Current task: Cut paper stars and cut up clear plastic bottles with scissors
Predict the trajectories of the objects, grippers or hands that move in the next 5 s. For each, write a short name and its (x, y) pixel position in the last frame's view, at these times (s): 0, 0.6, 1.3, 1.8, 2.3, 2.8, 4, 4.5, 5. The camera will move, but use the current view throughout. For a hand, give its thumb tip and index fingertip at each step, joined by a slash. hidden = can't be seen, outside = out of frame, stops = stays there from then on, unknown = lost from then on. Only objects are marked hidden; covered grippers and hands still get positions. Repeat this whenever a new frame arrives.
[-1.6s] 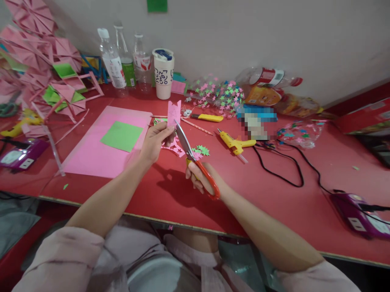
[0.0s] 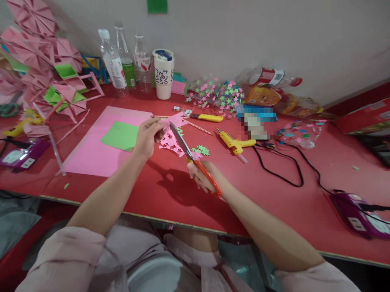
pink paper strip with star cutouts: (174, 121) (176, 124) (176, 126) (176, 127) (178, 127) (178, 127) (181, 127) (182, 123) (182, 121)
left hand: (165, 123)/(162, 131) (167, 122)/(165, 129) (167, 124)/(164, 130) (166, 125)/(164, 131) (168, 125)/(165, 132) (168, 125)/(165, 132) (169, 126)/(167, 130) (173, 128)/(169, 135) (172, 128)/(169, 133)

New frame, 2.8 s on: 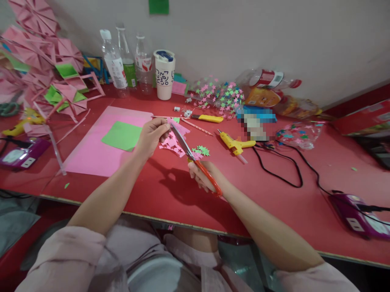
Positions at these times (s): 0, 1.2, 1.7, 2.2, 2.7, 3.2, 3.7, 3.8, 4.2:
pink paper strip with star cutouts: (179, 127) (182, 127) (183, 123) (183, 122) (183, 126) (172, 128) stops

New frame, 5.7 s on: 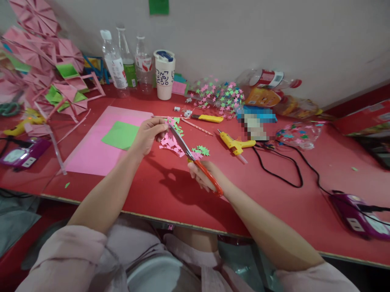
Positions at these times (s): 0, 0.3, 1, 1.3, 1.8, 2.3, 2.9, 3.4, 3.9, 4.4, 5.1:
red-handled scissors: (193, 157) (193, 157) (193, 158) (193, 158) (193, 158) (193, 158) (194, 157) (195, 157) (219, 142) (226, 140) (215, 145)
pink paper strip with star cutouts: (168, 134) (168, 134) (171, 133) (172, 132) (181, 130) (182, 131) (182, 131) (171, 142) (195, 147) (200, 141) (192, 141)
left hand: (167, 126)/(165, 130) (168, 126)/(165, 130) (169, 124)/(167, 127) (170, 125)/(168, 126) (172, 128)/(171, 132) (173, 128)/(172, 133) (173, 128)/(170, 133) (172, 127)/(170, 131) (189, 144)/(185, 147) (195, 161)/(192, 163) (192, 145)/(189, 151)
right hand: (184, 161)/(194, 175) (184, 160)/(195, 175) (186, 161)/(192, 176) (186, 162)/(192, 177) (186, 162)/(192, 177) (187, 160)/(192, 177) (185, 161)/(194, 176) (186, 160)/(195, 173) (201, 150)/(207, 158) (207, 147)/(212, 155) (199, 149)/(205, 161)

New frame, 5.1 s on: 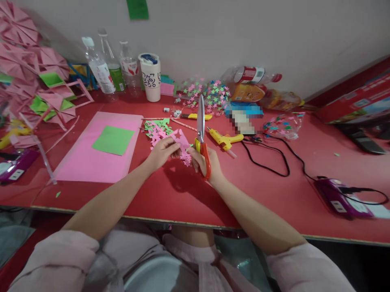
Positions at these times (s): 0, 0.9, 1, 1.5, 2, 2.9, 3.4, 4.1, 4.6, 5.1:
red-handled scissors: (202, 142) (184, 156) stops
pink paper strip with star cutouts: (180, 140) (154, 119) (153, 118) (153, 118) (155, 120) (155, 120) (155, 120) (156, 125) stops
left hand: (181, 143)/(179, 150) (159, 123)/(157, 127) (158, 124)/(157, 127) (158, 123)/(157, 127) (160, 125)/(159, 128) (160, 126)/(159, 129) (160, 126)/(158, 129) (160, 126)/(158, 129) (157, 129)/(152, 130) (160, 127)/(156, 130)
right hand: (187, 147)/(194, 158) (173, 162)/(185, 169) (174, 160)/(184, 170) (174, 160)/(185, 171) (175, 159)/(183, 171) (173, 159)/(184, 171) (173, 159)/(185, 170) (179, 156)/(185, 172) (175, 159)/(185, 172) (174, 158)/(183, 174)

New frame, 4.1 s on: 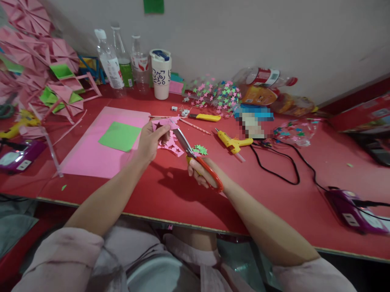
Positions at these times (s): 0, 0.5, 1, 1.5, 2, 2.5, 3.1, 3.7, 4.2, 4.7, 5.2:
pink paper strip with star cutouts: (165, 123) (163, 125) (166, 123) (167, 123) (166, 124) (161, 119) (163, 110) (167, 113) stops
left hand: (170, 125)/(168, 128) (167, 128)/(162, 129) (170, 126)/(166, 129) (171, 125)/(167, 128) (171, 127)/(166, 129) (165, 124)/(162, 131) (163, 120)/(158, 131) (163, 122)/(162, 129) (166, 122)/(165, 131) stops

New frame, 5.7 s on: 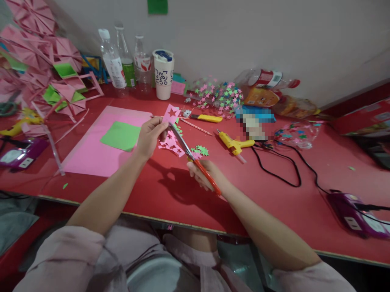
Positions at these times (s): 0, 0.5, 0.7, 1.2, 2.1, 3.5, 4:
left hand: (167, 122)/(166, 131) (168, 124)/(164, 132) (168, 124)/(164, 132) (168, 124)/(165, 131) (177, 126)/(170, 137) (169, 120)/(166, 122) (166, 119)/(163, 125)

